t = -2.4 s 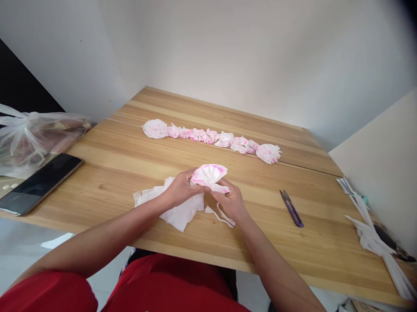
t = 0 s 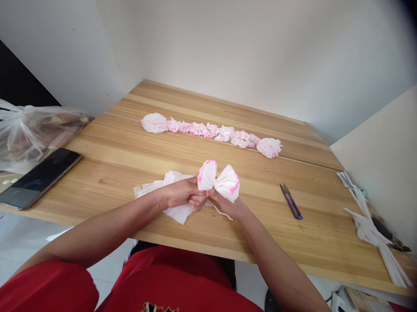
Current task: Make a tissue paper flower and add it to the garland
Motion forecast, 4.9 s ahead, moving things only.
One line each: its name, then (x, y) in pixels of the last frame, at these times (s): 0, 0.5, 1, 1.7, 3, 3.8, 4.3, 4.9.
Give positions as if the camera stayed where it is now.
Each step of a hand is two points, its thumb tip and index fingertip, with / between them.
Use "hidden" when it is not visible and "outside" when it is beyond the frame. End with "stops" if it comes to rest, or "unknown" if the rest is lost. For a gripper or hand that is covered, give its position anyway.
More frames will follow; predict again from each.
pink and white tissue paper flower: (218, 181) (216, 180) (223, 179) (226, 174) (205, 169) (208, 172) (215, 173) (213, 172)
left hand: (213, 190)/(199, 196) (211, 193)/(197, 194) (217, 185)/(203, 195) (213, 181)/(214, 174) (216, 176)/(200, 189) (209, 185)/(208, 187) (203, 181)/(213, 162) (215, 177)/(220, 170)
right hand: (209, 190)/(205, 196) (204, 190)/(203, 194) (208, 184)/(200, 181) (218, 175)/(215, 174) (226, 175)/(221, 169) (215, 185)/(213, 185) (218, 175)/(215, 172) (218, 177)/(215, 171)

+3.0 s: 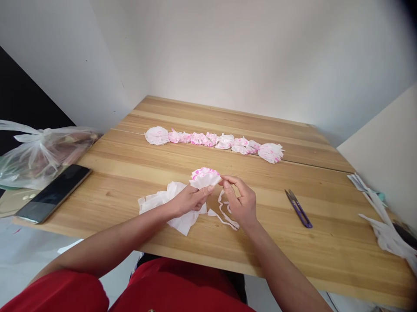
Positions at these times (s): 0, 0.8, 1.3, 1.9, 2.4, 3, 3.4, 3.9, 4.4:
pink and white tissue paper flower: (205, 179) (208, 182) (216, 182) (213, 181) (209, 184) stops
left hand: (216, 186)/(201, 199) (210, 194)/(209, 196) (204, 191)/(213, 172) (215, 187)/(220, 179) (207, 178)/(213, 166) (209, 179)/(214, 167) (207, 178)/(210, 165) (207, 183)/(211, 164) (207, 182)/(209, 163)
right hand: (226, 184)/(221, 178) (215, 195)/(213, 194) (218, 184)/(216, 181) (218, 186)/(215, 181) (213, 188)/(211, 180) (212, 191)/(208, 188) (215, 189)/(211, 189) stops

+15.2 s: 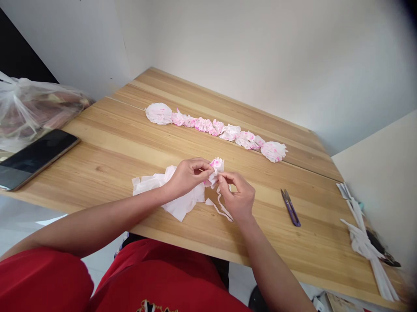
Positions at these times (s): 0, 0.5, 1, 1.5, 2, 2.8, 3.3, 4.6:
pink and white tissue paper flower: (215, 170) (216, 170) (216, 170) (217, 169) (220, 159) (224, 144) (222, 144) (218, 147)
left hand: (214, 172)/(213, 177) (214, 175)/(213, 179) (215, 174)/(211, 177) (215, 174)/(213, 179) (222, 156)/(214, 159) (226, 151)/(217, 147) (216, 140)/(211, 141) (204, 149)/(216, 155)
right hand: (221, 178)/(217, 176) (218, 178)/(214, 178) (219, 178)/(214, 178) (218, 177)/(214, 177) (233, 164)/(230, 165) (226, 149)/(225, 151) (232, 143)/(229, 146) (230, 155)/(224, 153)

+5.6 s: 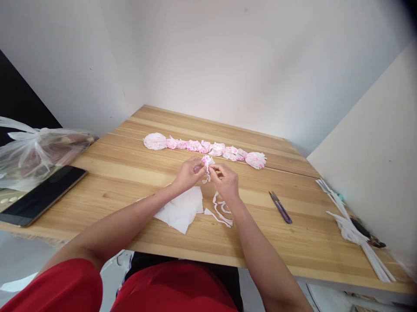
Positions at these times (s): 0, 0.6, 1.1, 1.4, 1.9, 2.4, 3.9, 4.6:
left hand: (206, 168)/(205, 172) (204, 166)/(203, 171) (203, 163)/(201, 168) (205, 163)/(196, 172) (205, 167)/(198, 177) (204, 164)/(196, 176) (204, 159)/(200, 169) (204, 165)/(200, 175)
right hand: (211, 169)/(207, 170) (213, 167)/(210, 167) (216, 164)/(215, 168) (210, 169)/(209, 170) (211, 165)/(213, 161) (220, 161)/(216, 166) (214, 166)/(213, 166) (211, 169)/(208, 163)

